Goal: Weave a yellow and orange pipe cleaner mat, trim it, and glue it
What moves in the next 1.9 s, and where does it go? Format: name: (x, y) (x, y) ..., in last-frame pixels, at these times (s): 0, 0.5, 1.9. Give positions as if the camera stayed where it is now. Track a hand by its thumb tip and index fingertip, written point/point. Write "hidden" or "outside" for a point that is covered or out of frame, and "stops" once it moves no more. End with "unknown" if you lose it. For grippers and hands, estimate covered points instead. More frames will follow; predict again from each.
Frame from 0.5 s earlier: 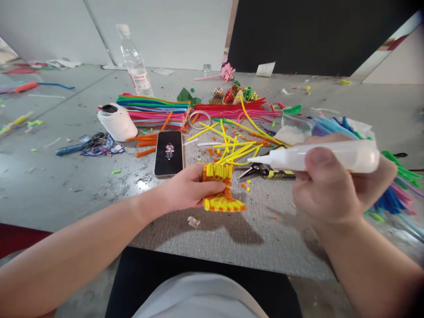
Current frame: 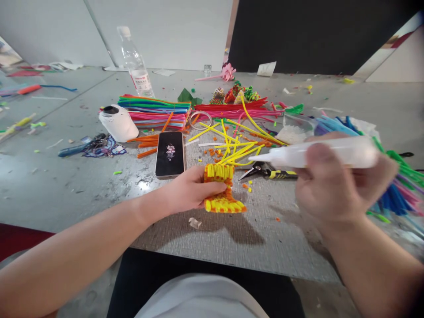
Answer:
white glue bottle: (318, 155) (276, 164) (269, 168)
right hand: (307, 146)/(297, 170) (264, 162)/(273, 178) (249, 166)/(277, 187)

